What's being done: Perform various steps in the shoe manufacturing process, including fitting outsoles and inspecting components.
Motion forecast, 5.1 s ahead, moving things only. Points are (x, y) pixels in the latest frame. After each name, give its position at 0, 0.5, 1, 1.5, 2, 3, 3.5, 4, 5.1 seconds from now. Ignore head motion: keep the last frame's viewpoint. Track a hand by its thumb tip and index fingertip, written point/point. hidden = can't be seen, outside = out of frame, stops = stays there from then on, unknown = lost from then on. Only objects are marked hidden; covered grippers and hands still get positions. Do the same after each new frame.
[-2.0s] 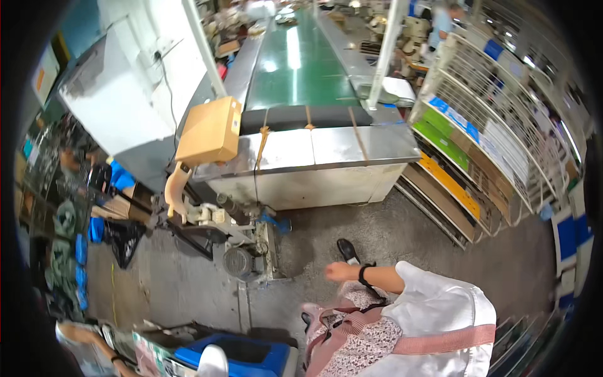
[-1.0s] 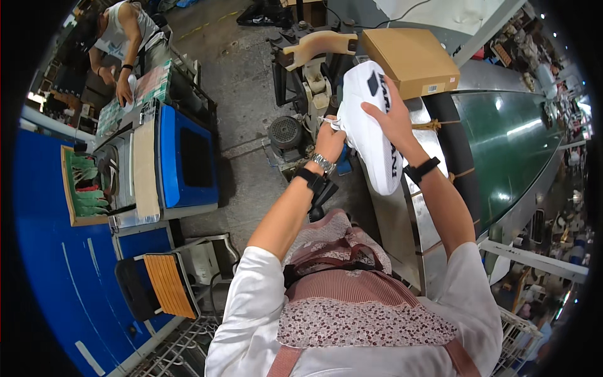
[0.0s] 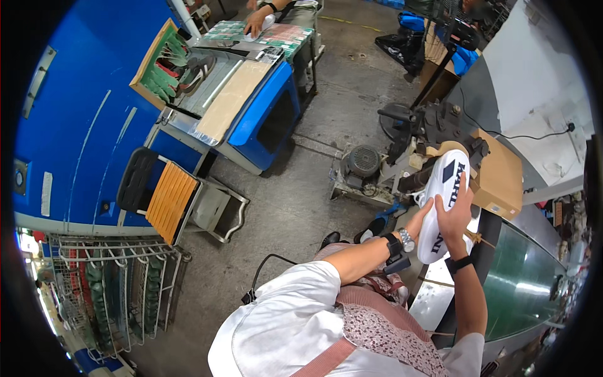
white sneaker: (442, 205) (444, 207) (392, 227) (356, 253) (448, 300) (436, 307) stops
white sneaker: (264, 23) (264, 23) (264, 23) (264, 23) (264, 23) (264, 23) (264, 23) (264, 23) (240, 80)
green shoe last: hidden hidden (432, 178) (459, 215) outside hidden hidden hidden hidden
left hand: (431, 198)/(448, 208) (423, 201)/(436, 206) (359, 219)/(363, 211) (333, 238)/(333, 229) (436, 294)/(438, 272) (356, 314)/(369, 302) (333, 327)/(337, 311) (282, 300)/(275, 290) (241, 247)/(239, 252)
right hand: (441, 197)/(466, 173) (436, 203)/(470, 184) (445, 216)/(423, 202) (440, 258)/(466, 206) outside unknown

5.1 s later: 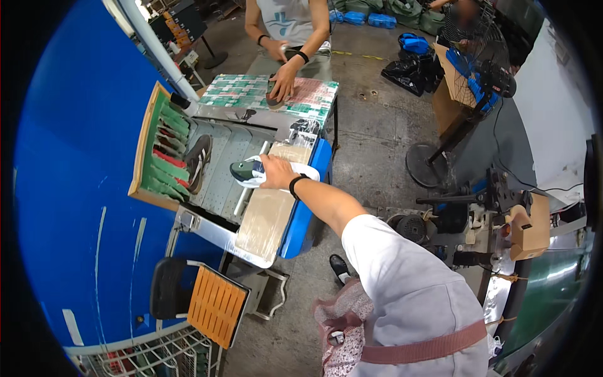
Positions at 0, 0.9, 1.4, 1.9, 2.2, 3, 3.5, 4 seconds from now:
white sneaker: (275, 172) (395, 330) (460, 338) (509, 309) (502, 298) (508, 291) (505, 298) (506, 302)
left hand: (299, 333)/(297, 336) (364, 311)/(375, 302) (449, 327)/(450, 323) (490, 285)/(498, 283) (481, 276)/(494, 272) (483, 272)/(494, 268) (480, 277)/(490, 270) (482, 278)/(494, 272)
right hand: (263, 185)/(264, 161) (424, 324)/(427, 293) (462, 329)/(476, 312) (503, 291)/(524, 268) (494, 280)/(513, 254) (494, 279)/(518, 246) (490, 290)/(520, 263) (493, 296)/(525, 273)

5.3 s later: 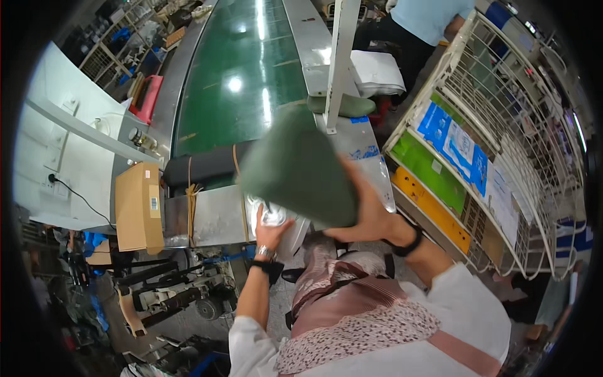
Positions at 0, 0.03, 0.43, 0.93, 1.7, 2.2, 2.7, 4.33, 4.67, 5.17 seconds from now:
white sneaker: (294, 236) (294, 236) (315, 178) (280, 109) (287, 106) stops
white sneaker: (269, 215) (266, 206) (267, 188) (255, 95) (262, 94) (262, 94) (262, 94) hidden hidden hidden
green shoe last: (300, 170) (324, 164) (440, 170) (465, 146) (539, 77) hidden hidden hidden hidden hidden
dark gray sneaker with gum sole: hidden hidden hidden hidden hidden hidden hidden outside outside (247, 337)
green shoe last: hidden hidden hidden hidden hidden hidden hidden outside outside (214, 358)
left hand: (285, 227)/(262, 212) (293, 215)/(262, 198) (285, 208)/(264, 194) (252, 125)/(247, 99) (300, 233)/(283, 218) (325, 285)/(304, 282) (362, 335)/(354, 342) (357, 352)/(359, 349) outside (251, 360)/(246, 347)
right hand: (321, 241)/(324, 161) (348, 226)/(360, 148) (435, 201)/(449, 168) (450, 192)/(495, 162) (552, 91)/(553, 73) (524, 31)/(521, 10) (245, 247)/(202, 255) outside outside (227, 356)/(219, 340)

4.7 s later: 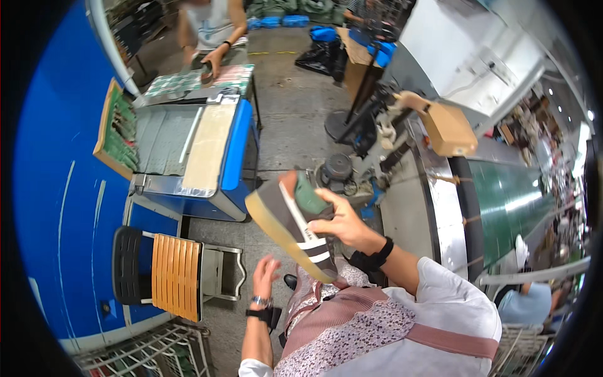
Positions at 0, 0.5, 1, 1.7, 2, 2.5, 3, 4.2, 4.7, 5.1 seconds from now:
dark gray sneaker with gum sole: (292, 226) (411, 223) (438, 181) (429, 161) (428, 159) (433, 165) (408, 223) (452, 196) stops
dark gray sneaker with gum sole: (206, 71) (206, 71) (206, 71) (206, 71) (206, 71) (206, 71) (206, 71) (206, 71) (206, 130) (211, 126)
green shoe last: (310, 195) (400, 190) hidden hidden hidden hidden (417, 157) (457, 249) (458, 243) (458, 243)
left hand: (272, 264)/(272, 259) (397, 232)/(396, 226) (426, 183)/(430, 187) (421, 159)/(435, 158) (420, 162)/(435, 160) (421, 172)/(431, 174) (372, 241)/(360, 234) (294, 173)/(284, 170) (201, 115)/(190, 130) (203, 123)/(193, 125)
right hand: (309, 224)/(307, 194) (412, 211)/(408, 200) (434, 166)/(437, 160) (421, 146)/(429, 137) (421, 149)/(430, 138) (428, 156)/(442, 145) (424, 148)/(408, 149) (452, 258)/(462, 257) (419, 263)/(432, 256) (399, 243)/(412, 239)

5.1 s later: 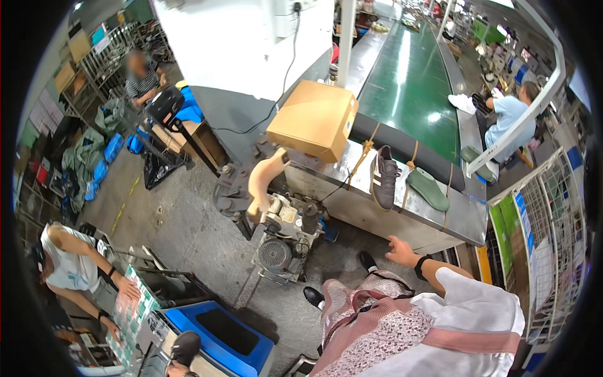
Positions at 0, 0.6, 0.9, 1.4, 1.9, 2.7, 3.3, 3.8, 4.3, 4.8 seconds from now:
dark gray sneaker with gum sole: (383, 177) (383, 177) (383, 177) (383, 177) (383, 177) (383, 177) (383, 177) (381, 178) (379, 179) (402, 117)
dark gray sneaker with gum sole: (184, 351) (383, 240) (369, 209) (334, 204) (339, 213) (345, 255) (382, 285) (406, 175) (398, 183) (414, 111)
green shoe last: (428, 188) (428, 188) (428, 188) (428, 188) (428, 188) (428, 188) (428, 188) (428, 188) (427, 190) (428, 201)
green shoe last: hidden (359, 240) (354, 210) hidden hidden (327, 203) (362, 194) (444, 175) (447, 184) (443, 188)
left hand: (179, 356)/(177, 364) (361, 256)/(354, 273) (342, 226)/(338, 226) (326, 219)/(326, 212) (314, 233)/(324, 214) (316, 268)/(327, 245) (372, 291)/(356, 284) (402, 178)/(385, 163) (399, 184)/(379, 180) (407, 103)/(389, 106)
right hand: (390, 255)/(394, 237) (376, 215)/(356, 239) (373, 201)/(355, 176) (332, 220)/(317, 173) (338, 236)/(327, 188) (367, 231)/(357, 200) (378, 218)/(357, 173) (445, 188)/(451, 169) (425, 195)/(428, 179) (419, 199)/(419, 189)

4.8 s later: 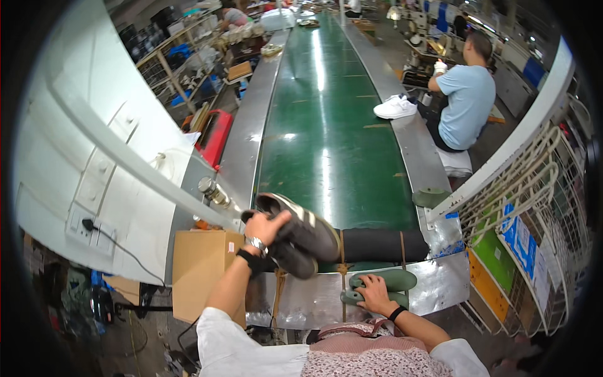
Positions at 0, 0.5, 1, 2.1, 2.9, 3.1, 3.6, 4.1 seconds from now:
dark gray sneaker with gum sole: (285, 253) (290, 197) (315, 196) hidden hidden hidden hidden hidden
dark gray sneaker with gum sole: (301, 226) (295, 180) (305, 217) hidden hidden hidden hidden hidden
green shoe last: (372, 299) (389, 312) (384, 285) outside hidden hidden hidden hidden
green shoe last: (386, 280) (383, 293) (384, 306) outside hidden hidden hidden hidden
left hand: (288, 215)/(272, 223) (309, 194)/(298, 187) (365, 283)/(363, 288) outside unknown
right hand: (359, 304)/(357, 292) (377, 326)/(374, 318) (370, 315)/(377, 316) outside unknown

